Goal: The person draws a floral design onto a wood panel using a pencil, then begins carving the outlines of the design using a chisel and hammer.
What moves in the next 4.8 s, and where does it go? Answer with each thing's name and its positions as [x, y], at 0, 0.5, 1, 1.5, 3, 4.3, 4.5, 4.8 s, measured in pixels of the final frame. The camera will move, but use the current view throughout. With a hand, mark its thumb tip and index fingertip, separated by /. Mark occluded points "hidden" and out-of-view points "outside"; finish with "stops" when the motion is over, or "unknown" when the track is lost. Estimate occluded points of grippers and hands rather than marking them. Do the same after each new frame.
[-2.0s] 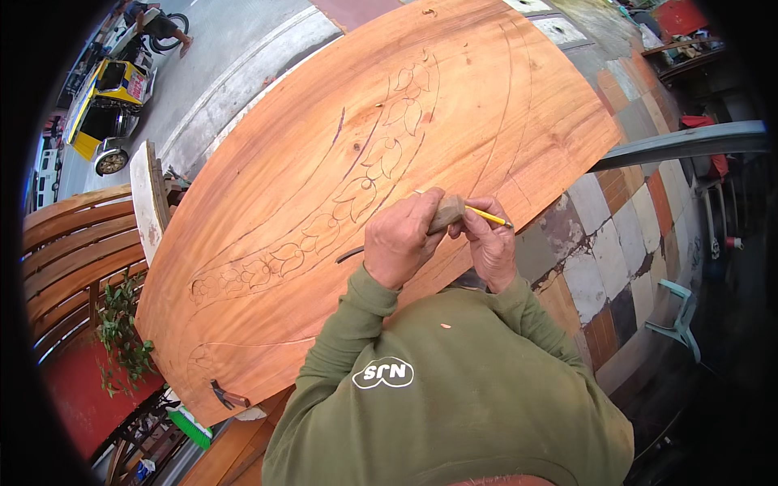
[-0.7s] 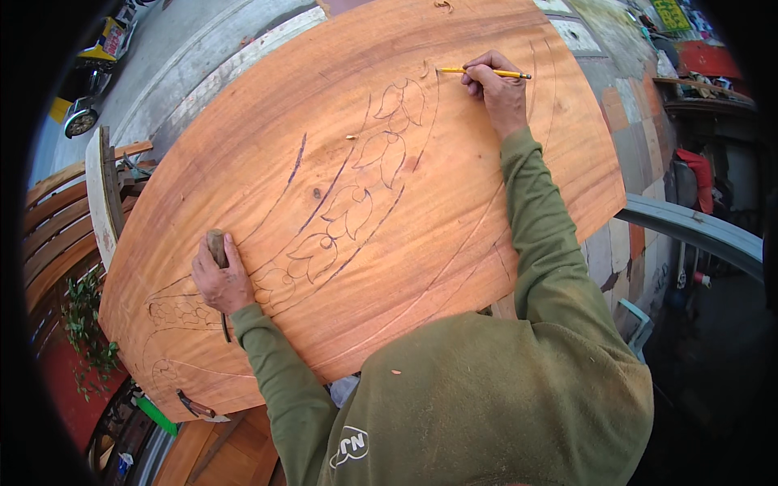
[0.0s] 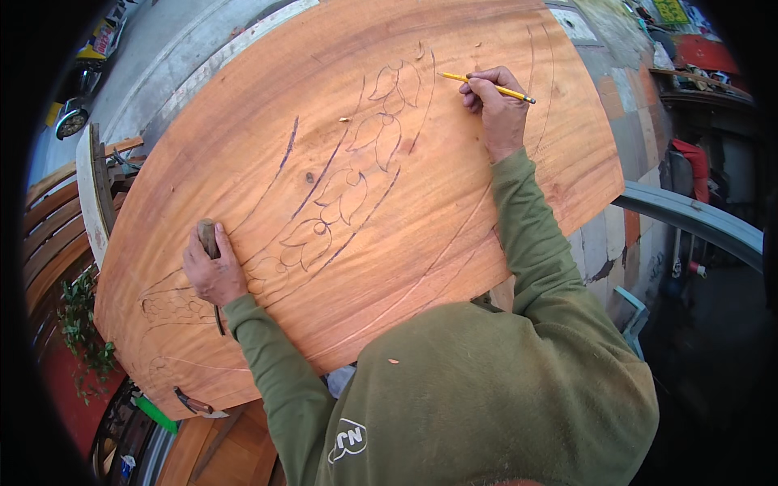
yellow pencil: [489, 86] [484, 85] [485, 89] [487, 99] [471, 146] [461, 169] [459, 171] [457, 175]
right hand: [477, 78]/[473, 79] [473, 76]/[469, 76] [474, 84]/[469, 84] [475, 91]/[470, 92] [459, 140]/[456, 142] [451, 163]/[446, 164] [450, 165]/[445, 166] [447, 171]/[440, 174]

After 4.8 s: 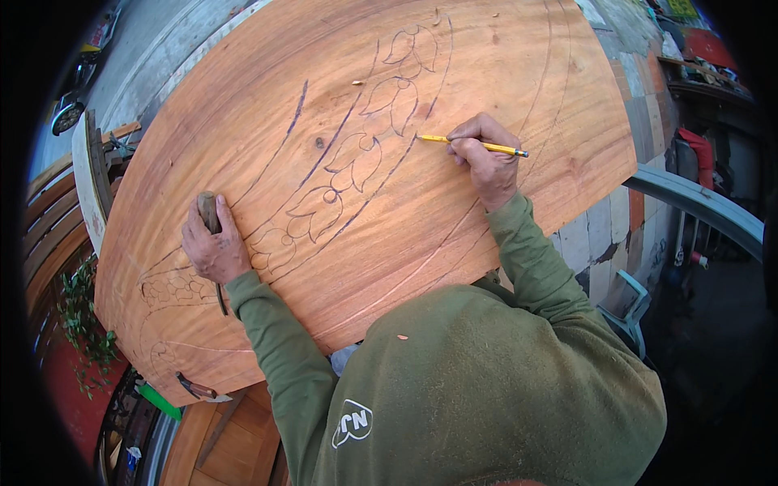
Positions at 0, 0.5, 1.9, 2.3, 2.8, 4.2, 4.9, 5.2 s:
yellow pencil: [474, 143] [475, 141] [474, 144] [470, 150] [484, 124] [498, 142] [476, 139] [470, 149]
wooden-handled carving chisel: [215, 254] [215, 254] [215, 254] [215, 253] [215, 253] [215, 254] [198, 238] [197, 241]
right hand: [464, 139]/[456, 141] [465, 135]/[459, 136] [463, 139]/[457, 139] [457, 147]/[454, 149] [471, 120]/[465, 123] [488, 134]/[485, 129] [464, 130]/[460, 130] [457, 140]/[453, 142]

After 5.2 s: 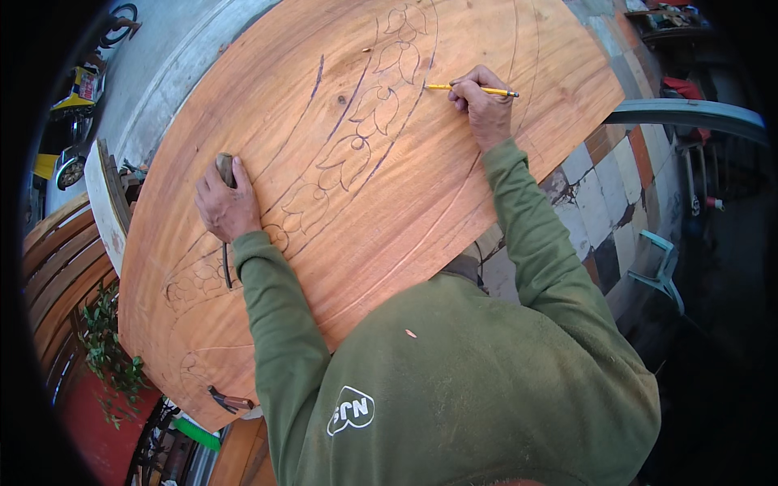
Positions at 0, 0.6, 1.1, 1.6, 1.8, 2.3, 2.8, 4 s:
yellow pencil: [473, 89] [447, 166] [445, 145] [453, 135] [466, 115] [456, 123] [462, 118] [473, 138]
wooden-handled carving chisel: [225, 221] [198, 232] [193, 241] [192, 241] [192, 240] [192, 241] [191, 241] [191, 279]
left hand: [237, 160]/[215, 161] [207, 179]/[188, 181] [198, 185]/[181, 189] [198, 186]/[181, 192] [197, 185]/[180, 192] [198, 187]/[180, 193] [197, 187]/[178, 194] [190, 231]/[176, 232]
right hand: [460, 83]/[457, 86] [435, 158]/[434, 155] [430, 143]/[428, 142] [440, 129]/[438, 130] [450, 111]/[448, 112] [443, 121]/[439, 124] [449, 116]/[444, 118] [462, 132]/[462, 123]

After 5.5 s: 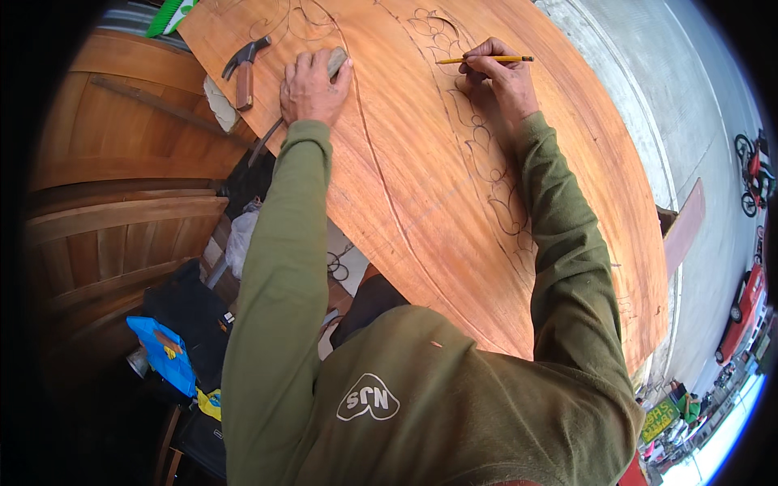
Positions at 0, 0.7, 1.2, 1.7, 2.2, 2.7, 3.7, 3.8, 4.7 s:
yellow pencil: [485, 60] [472, 46] [470, 46] [473, 49] [475, 50] [476, 56] [494, 100] [496, 104] [506, 129]
right hand: [473, 57]/[470, 58] [458, 44]/[463, 48] [456, 46]/[459, 51] [460, 48]/[466, 56] [463, 48]/[467, 56] [462, 53]/[469, 62] [479, 99]/[486, 107] [481, 104]/[487, 112] [492, 129]/[495, 134]

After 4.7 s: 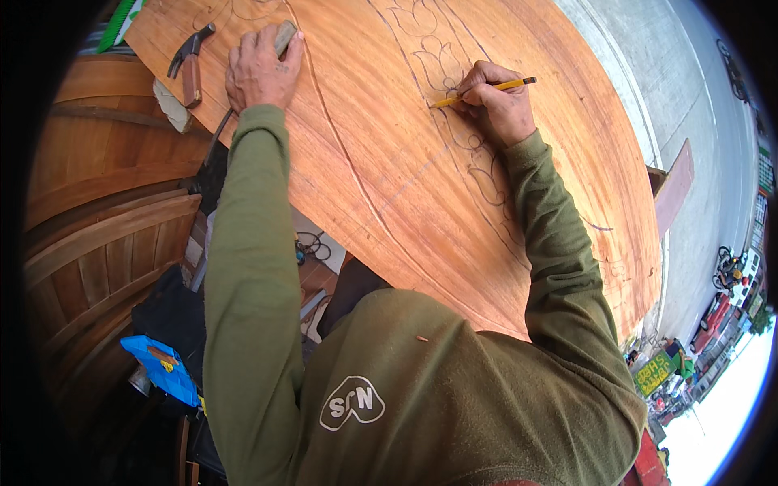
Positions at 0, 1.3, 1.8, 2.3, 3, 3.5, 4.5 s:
yellow pencil: [484, 91] [483, 88] [478, 83] [462, 60] [493, 114] [503, 139] [515, 165]
right hand: [467, 92]/[471, 98] [467, 88]/[474, 95] [460, 83]/[466, 90] [448, 59]/[446, 63] [477, 112]/[480, 117] [489, 141]/[486, 144] [501, 170]/[501, 172]

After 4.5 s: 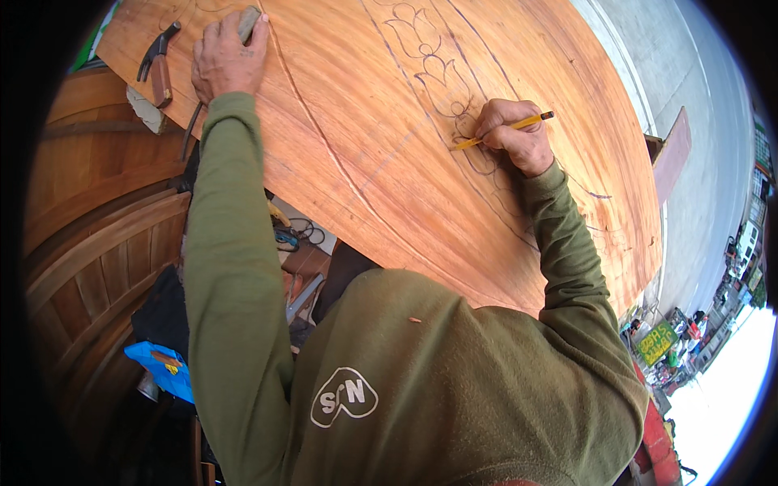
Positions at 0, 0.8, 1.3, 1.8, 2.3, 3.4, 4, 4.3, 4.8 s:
yellow pencil: [503, 131] [524, 171] [524, 136] [513, 90] [528, 82] [513, 119] [514, 117] [529, 154] [227, 18]
wooden-handled carving chisel: [215, 79] [214, 77] [216, 82] [222, 79] [244, 73] [249, 68] [294, 73] [224, 72] [111, 33]
left hand: [266, 21]/[242, 14] [266, 19]/[240, 11] [266, 22]/[243, 19] [272, 24]/[252, 17] [317, 39]/[295, 19] [287, 40]/[288, 22] [322, 76]/[378, 56] [259, 88]/[305, 52] unknown
right hand: [489, 137]/[489, 140] [513, 180]/[512, 182] [515, 136]/[512, 130] [506, 80]/[501, 73] [525, 70]/[521, 54] [507, 96]/[532, 83] [503, 102]/[528, 89] [531, 141]/[553, 137] [224, 12]/[241, 2]

